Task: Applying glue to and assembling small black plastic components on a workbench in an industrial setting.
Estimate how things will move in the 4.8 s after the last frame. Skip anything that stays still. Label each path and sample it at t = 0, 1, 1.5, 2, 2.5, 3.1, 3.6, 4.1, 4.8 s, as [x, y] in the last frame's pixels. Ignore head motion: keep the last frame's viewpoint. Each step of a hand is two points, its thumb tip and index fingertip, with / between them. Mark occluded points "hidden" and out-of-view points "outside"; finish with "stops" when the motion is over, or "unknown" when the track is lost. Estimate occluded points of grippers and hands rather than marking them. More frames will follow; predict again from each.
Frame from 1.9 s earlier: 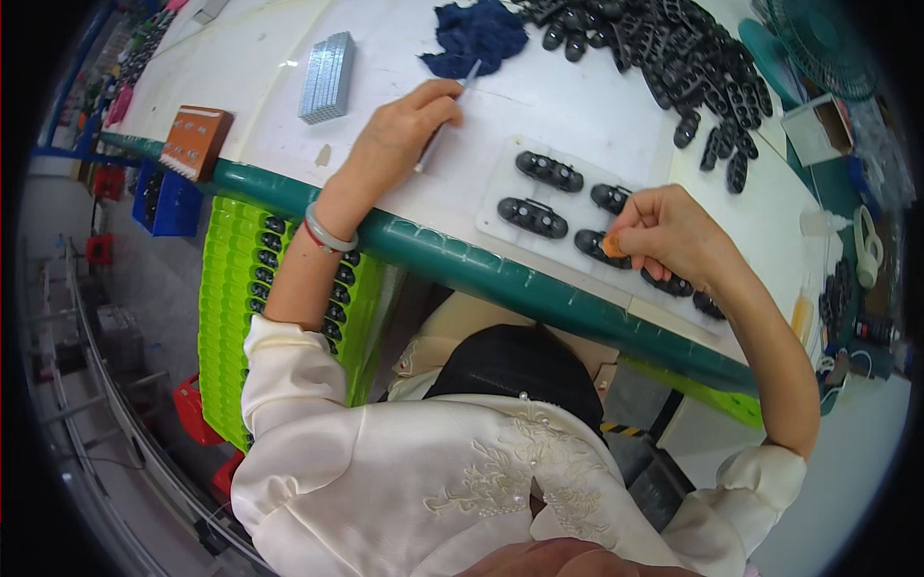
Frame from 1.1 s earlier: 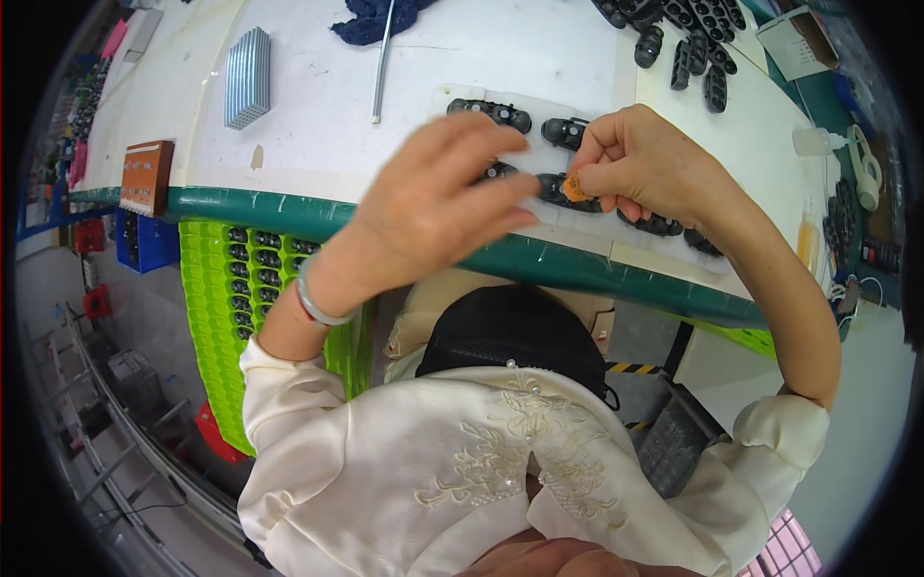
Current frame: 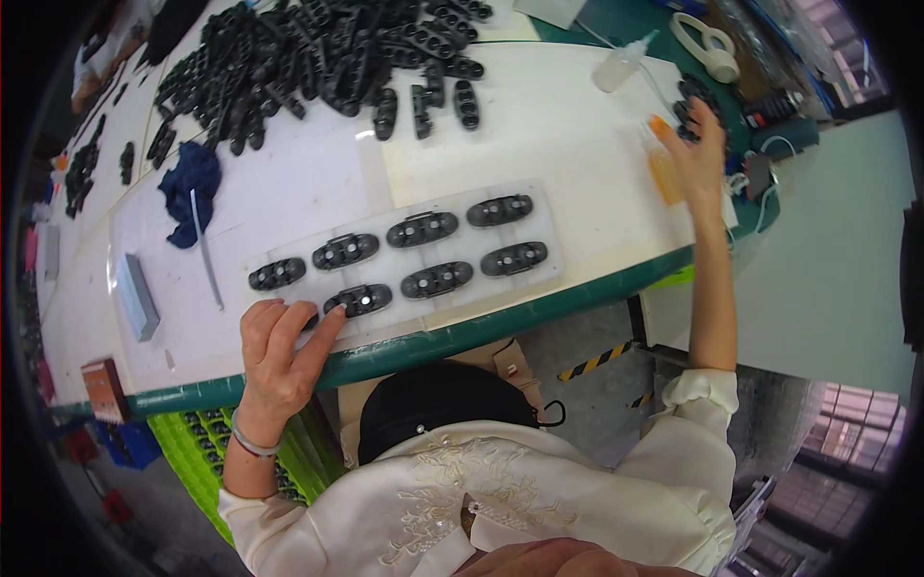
amber glue squeeze bottle: [666, 175] [578, 171] [540, 174] [363, 262] [360, 261] [367, 253] [356, 261] stops
left hand: [322, 344]/[333, 314] [350, 328]/[358, 317] [229, 376]/[226, 341] [256, 346]/[274, 296] [278, 341]/[304, 291] [266, 337]/[285, 290] [276, 340]/[299, 293] [281, 348]/[302, 296] [266, 333]/[267, 304]
right hand: [659, 129]/[692, 105] [629, 157]/[550, 134] [583, 165]/[515, 151] [366, 308]/[327, 284] [331, 322]/[317, 301] [340, 334]/[334, 313] [319, 328]/[312, 306] [329, 331]/[320, 311] [329, 337]/[318, 314]

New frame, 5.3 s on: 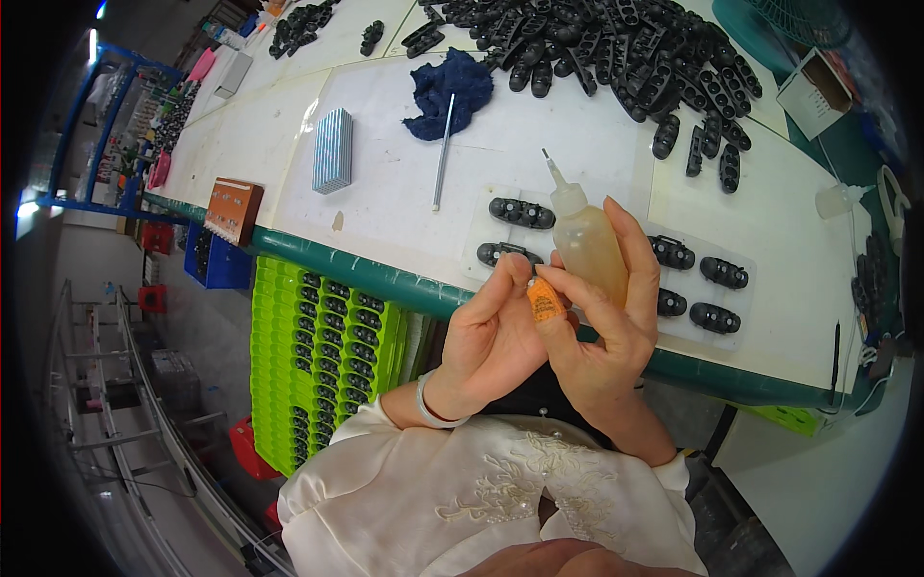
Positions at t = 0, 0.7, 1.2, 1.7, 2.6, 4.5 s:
amber glue squeeze bottle: [591, 251] [604, 248] [602, 283] [712, 274] [797, 308] [559, 213]
left hand: [496, 265]/[518, 259] [498, 269]/[532, 277] [551, 269]/[558, 214] [511, 354]/[478, 203] [491, 306]/[471, 182] unknown
right hand: [551, 292]/[554, 268] [563, 302]/[575, 279] [583, 343]/[588, 305] [702, 301]/[742, 239] [823, 328]/[807, 300] [536, 204]/[572, 185]

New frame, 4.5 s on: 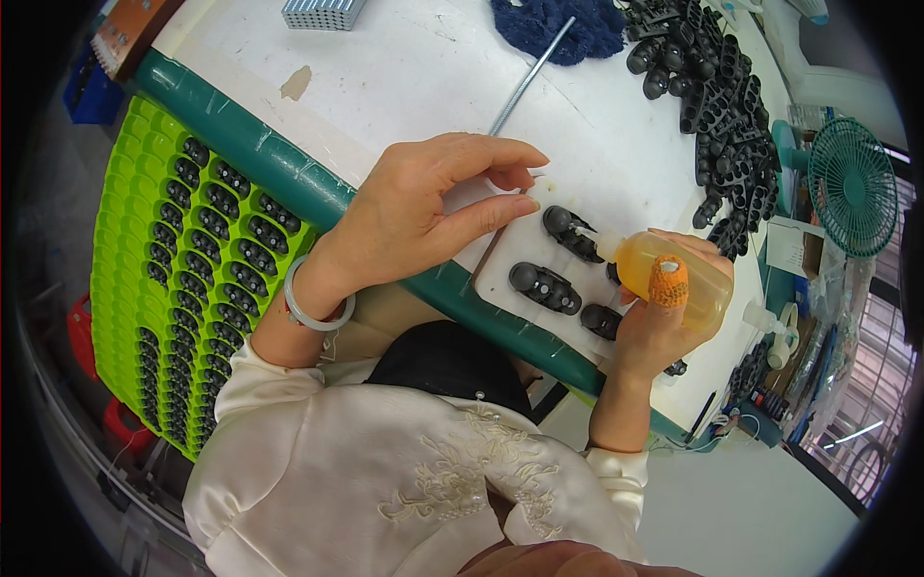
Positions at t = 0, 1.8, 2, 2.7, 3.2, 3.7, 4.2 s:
amber glue squeeze bottle: [668, 278] [668, 321] [665, 321] [688, 347] [685, 339] [691, 341] [696, 359]
right hand: [670, 267]/[680, 249] [660, 328]/[680, 299] [651, 321]/[675, 296] [687, 346]/[698, 320] [693, 357]/[689, 313] [699, 357]/[693, 315] [702, 367]/[697, 339]

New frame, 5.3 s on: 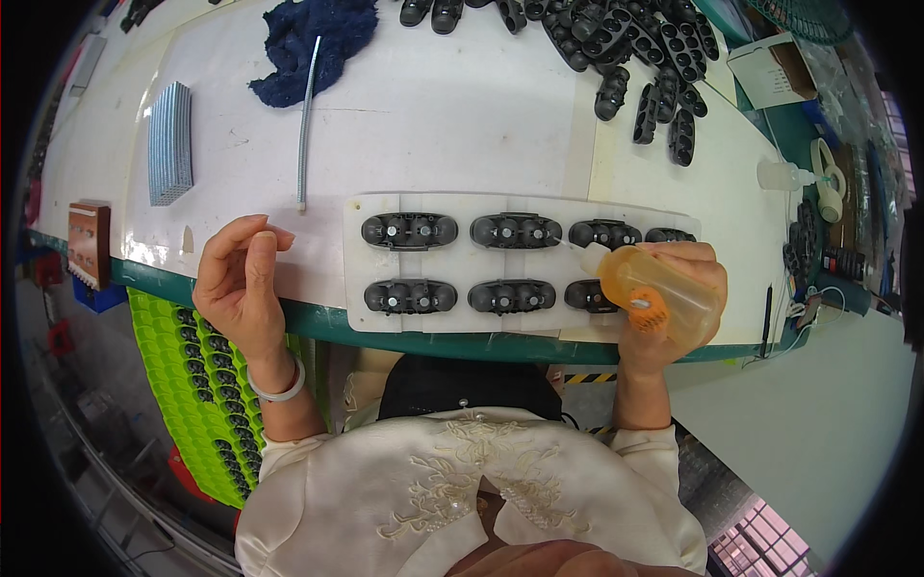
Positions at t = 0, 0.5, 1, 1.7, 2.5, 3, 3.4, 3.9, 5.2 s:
amber glue squeeze bottle: [654, 288] [686, 293] [699, 293] [715, 304] [711, 295] [722, 303] [729, 302] [734, 306] [741, 306]
right hand: [652, 308]/[659, 258] [682, 278]/[692, 264] [689, 278]/[701, 263] [704, 281]/[717, 273] [709, 300]/[714, 271] [727, 305]/[723, 279] [723, 286]/[732, 279] [729, 288]/[738, 284] [747, 315]/[745, 285]

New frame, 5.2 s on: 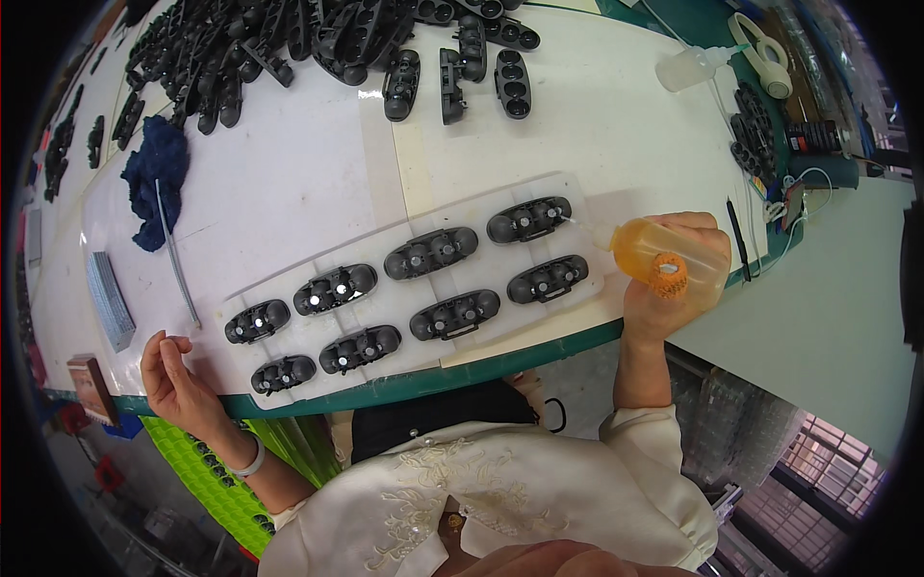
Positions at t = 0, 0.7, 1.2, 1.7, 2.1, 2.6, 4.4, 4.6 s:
amber glue squeeze bottle: [666, 258] [676, 259] [429, 444] [370, 422] [380, 419] [377, 414] [485, 407] [481, 399]
left hand: [163, 348]/[160, 333] [163, 347]/[159, 333] [177, 336]/[167, 321] [178, 349]/[168, 334] stops
right hand: [669, 273]/[669, 225] [682, 274]/[681, 231] [421, 448]/[428, 432] [371, 409]/[348, 402] [369, 414]/[362, 393] [371, 411]/[358, 388] [471, 407]/[483, 380] [462, 398]/[474, 370]

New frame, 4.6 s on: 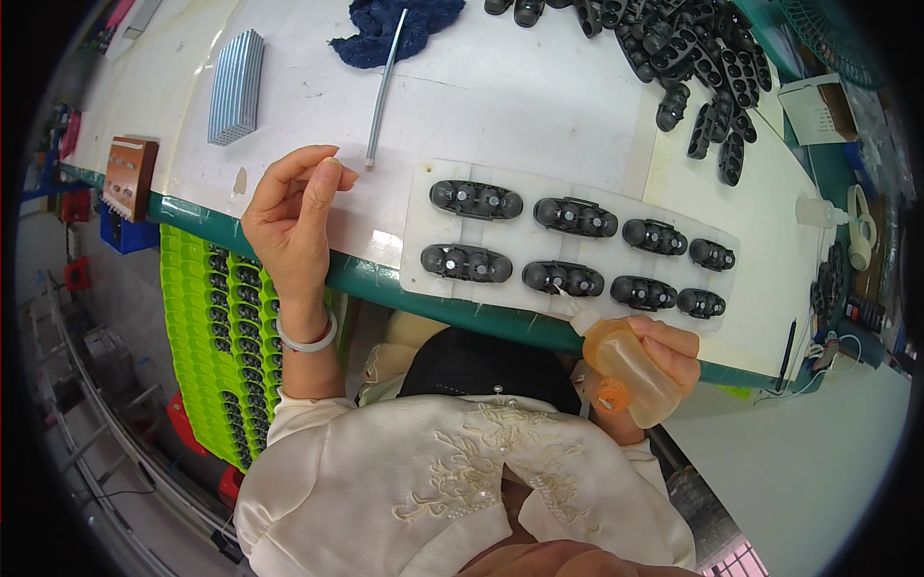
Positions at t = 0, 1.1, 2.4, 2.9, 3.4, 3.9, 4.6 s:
amber glue squeeze bottle: [630, 369] [648, 378] [670, 378] [677, 377] [688, 384] [686, 373] [701, 377]
right hand: [608, 363]/[642, 342] [619, 371]/[666, 353] [654, 365]/[687, 355] [657, 366]/[693, 357] [664, 371]/[698, 362] [666, 361]/[699, 350] [690, 352]/[713, 356]

